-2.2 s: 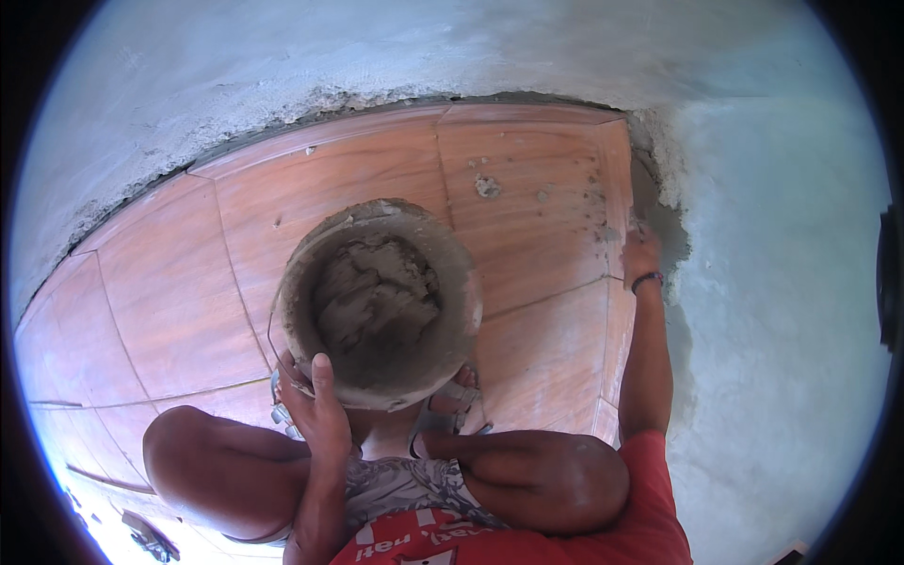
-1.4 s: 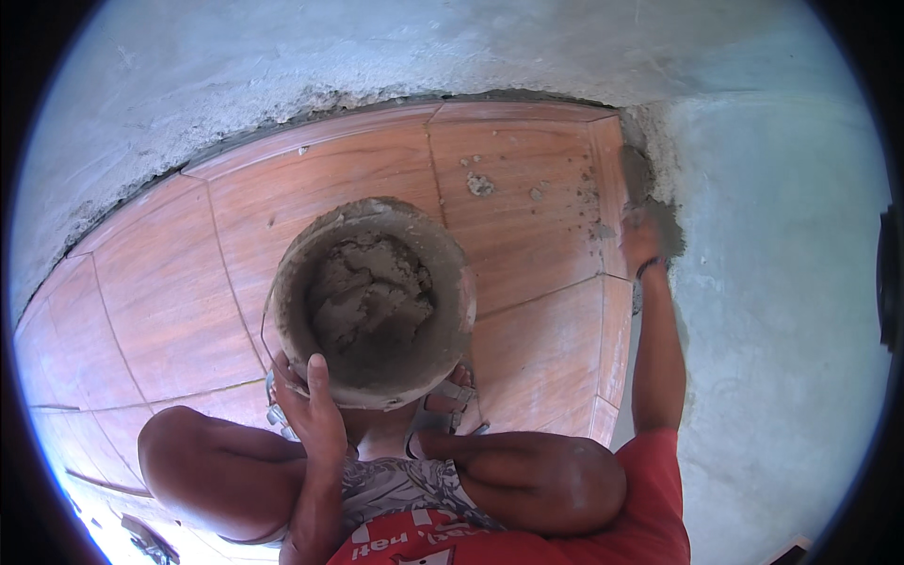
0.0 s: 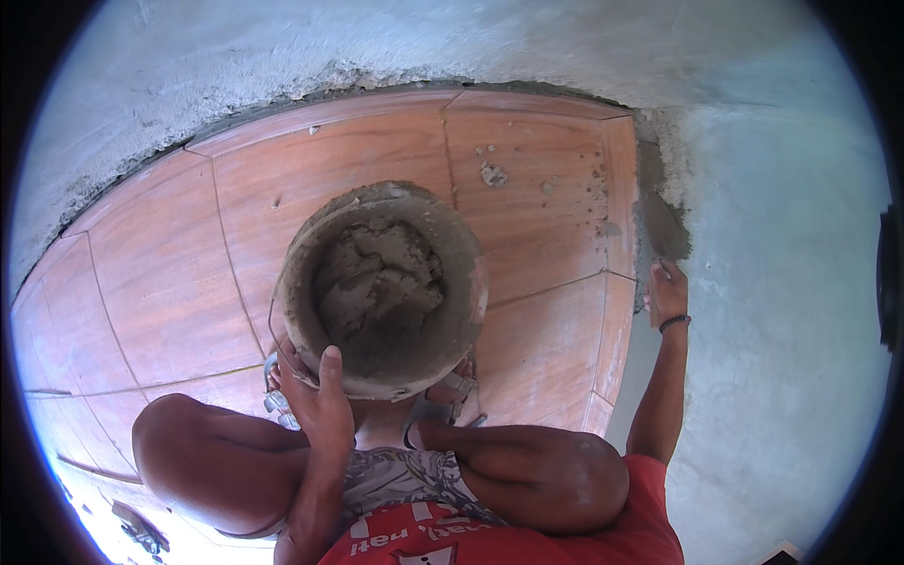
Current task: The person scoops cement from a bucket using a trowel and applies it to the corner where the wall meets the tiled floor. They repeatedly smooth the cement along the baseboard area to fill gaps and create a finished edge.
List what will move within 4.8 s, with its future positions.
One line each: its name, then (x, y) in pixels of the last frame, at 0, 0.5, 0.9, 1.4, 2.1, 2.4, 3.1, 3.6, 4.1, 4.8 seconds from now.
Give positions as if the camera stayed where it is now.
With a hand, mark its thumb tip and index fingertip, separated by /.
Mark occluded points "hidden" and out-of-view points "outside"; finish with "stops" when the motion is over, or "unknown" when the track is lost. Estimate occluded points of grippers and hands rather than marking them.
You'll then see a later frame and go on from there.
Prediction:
wooden-handled trowel: (662, 244) (653, 201) (690, 234) (519, 304) (440, 323) (436, 321) (456, 321) (556, 241) (618, 180) (657, 180)
left hand: (329, 348)/(307, 328) (324, 347)/(304, 324) (324, 347)/(305, 326) (334, 344)/(313, 322) (350, 343)/(322, 316) (342, 341)/(320, 318) (323, 344)/(316, 322) (307, 345)/(309, 326) (300, 345)/(297, 323) (303, 346)/(294, 328)
right hand: (655, 264)/(653, 264) (644, 226)/(646, 223) (674, 263)/(673, 257) (592, 329)/(584, 300) (487, 302)/(475, 290) (492, 316)/(478, 296) (498, 341)/(488, 314) (550, 284)/(560, 268) (601, 214)/(611, 203) (651, 207)/(648, 204)

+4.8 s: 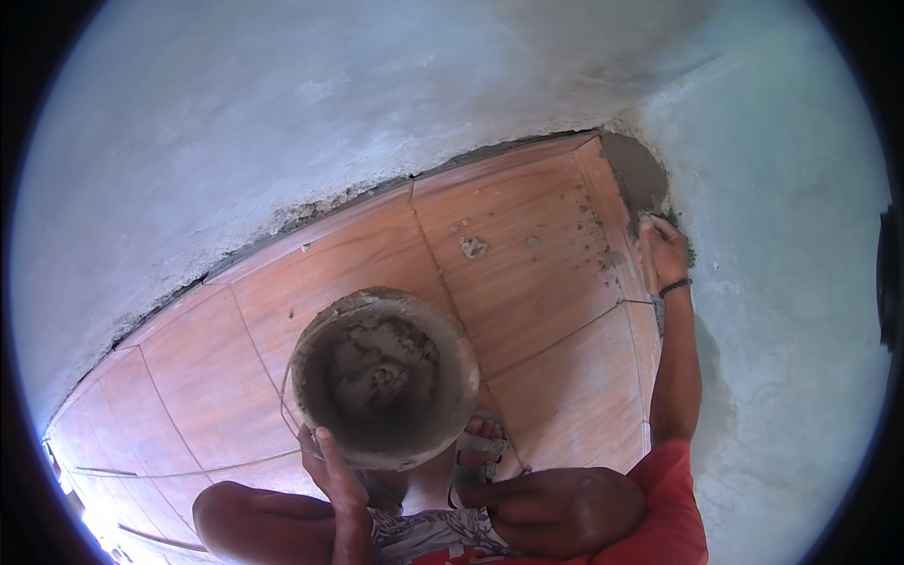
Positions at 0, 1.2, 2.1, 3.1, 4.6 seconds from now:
wooden-handled trowel: (641, 192) (632, 186) (621, 182) (657, 234) (620, 236)
right hand: (643, 224)/(642, 221) (622, 215)/(630, 207) (610, 209)/(620, 203) (654, 256)/(653, 254) (611, 257)/(616, 248)

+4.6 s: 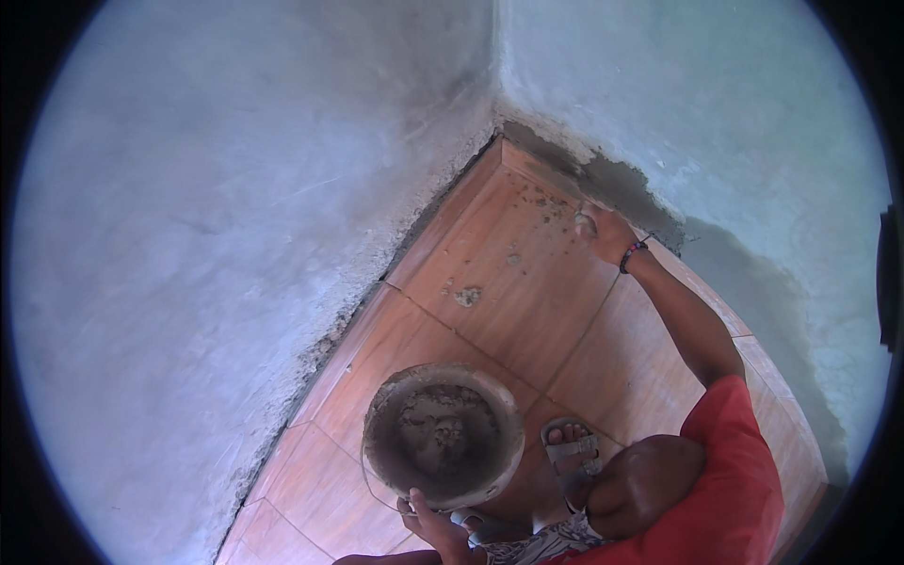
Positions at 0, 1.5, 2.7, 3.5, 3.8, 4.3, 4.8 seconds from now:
wooden-handled trowel: (579, 202) (598, 229) (496, 433) (508, 416) (511, 409) (544, 244) (545, 172)
left hand: (409, 495)/(404, 492) (424, 493)/(411, 489) (429, 484)/(415, 473) (418, 491)/(420, 480) (419, 489)/(416, 481) (418, 491)/(416, 481) (409, 494)/(406, 485)
right hand: (582, 226)/(585, 213) (621, 270)/(612, 244) (525, 396)/(513, 396) (554, 409)/(544, 394) (554, 405)/(542, 387) (576, 274)/(572, 250) (568, 213)/(571, 192)

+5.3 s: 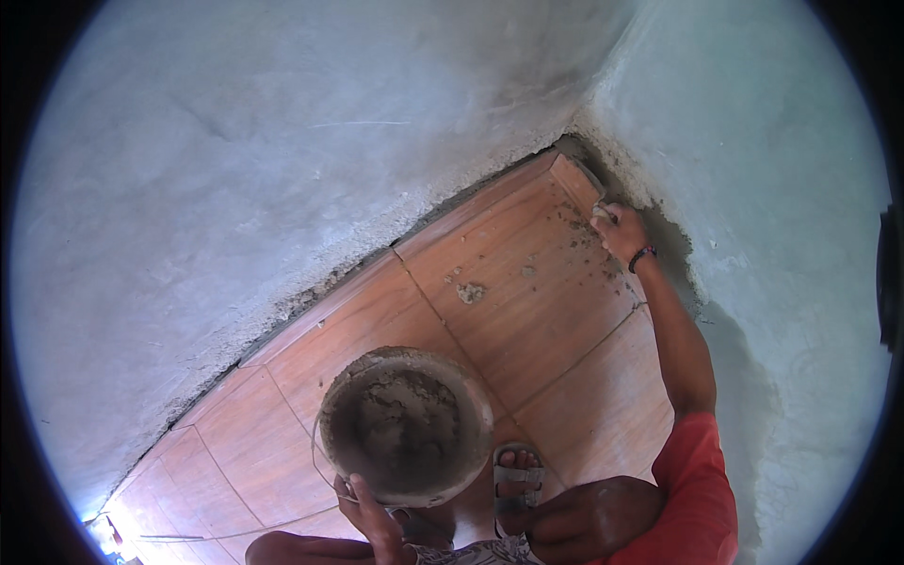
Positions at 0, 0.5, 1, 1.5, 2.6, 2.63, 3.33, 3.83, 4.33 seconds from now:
wooden-handled trowel: (592, 189) (593, 173) (604, 172) (617, 177) (613, 190) (613, 190) (614, 198) (619, 206) (635, 216)
right hand: (594, 220)/(598, 212) (597, 205)/(597, 206) (615, 201)/(616, 200) (632, 217)/(635, 209) (613, 222)/(614, 216) (619, 223)/(619, 217) (625, 233)/(624, 230) (627, 243)/(627, 238) (646, 245)/(646, 244)

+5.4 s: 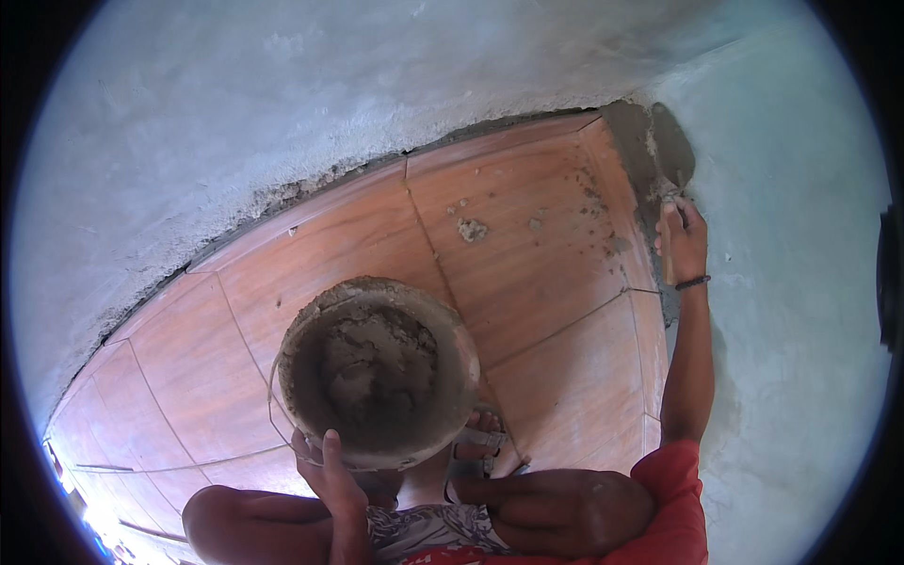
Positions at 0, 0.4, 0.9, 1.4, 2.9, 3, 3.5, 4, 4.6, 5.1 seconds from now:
round bucket of cement: (377, 373) (374, 374) (375, 375) (376, 374) (375, 372) (374, 370) (378, 370) (384, 375) (400, 377) (390, 373)
wooden-handled trowel: (672, 169) (620, 166) (649, 159) (658, 200) (674, 247) (670, 249) (478, 346) (488, 374) (436, 401) (427, 416)
left hand: (330, 434)/(313, 418) (327, 436)/(308, 419) (329, 435)/(310, 418) (332, 437)/(311, 418) (329, 435)/(309, 418) (327, 434)/(308, 417) (335, 436)/(306, 411) (352, 439)/(326, 410) (366, 434)/(334, 408) (346, 433)/(326, 408)
right hand: (667, 205)/(662, 200) (619, 197)/(622, 196) (653, 188)/(651, 188) (653, 232)/(656, 223) (668, 283)/(671, 274) (661, 287)/(664, 276) (534, 385)/(533, 356) (568, 355)/(561, 342) (485, 377)/(488, 375) (498, 390)/(489, 378)

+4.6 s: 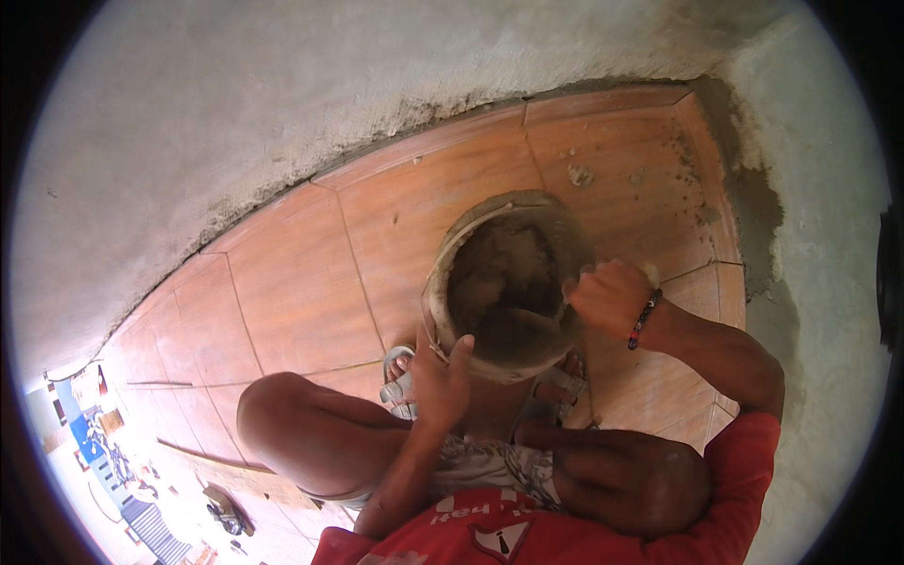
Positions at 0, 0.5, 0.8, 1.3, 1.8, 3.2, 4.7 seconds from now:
round bucket of cement: (508, 285) (499, 283) (497, 279) (485, 286) (490, 285) (496, 282) (506, 280)
wooden-handled trowel: (537, 319) (525, 336) (533, 333) (541, 317) (509, 329) (531, 327) (539, 337)
left hand: (466, 337)/(439, 309) (449, 330)/(430, 314) (427, 328)/(417, 315) (415, 334)/(422, 326) (424, 337)/(424, 319) (445, 344)/(438, 328) (442, 337)/(436, 315)
right hand: (585, 299)/(588, 299) (594, 318)/(587, 306) (591, 338)/(577, 314) (615, 335)/(603, 304) (583, 331)/(574, 310) (598, 329)/(596, 301) (584, 361)/(580, 336)

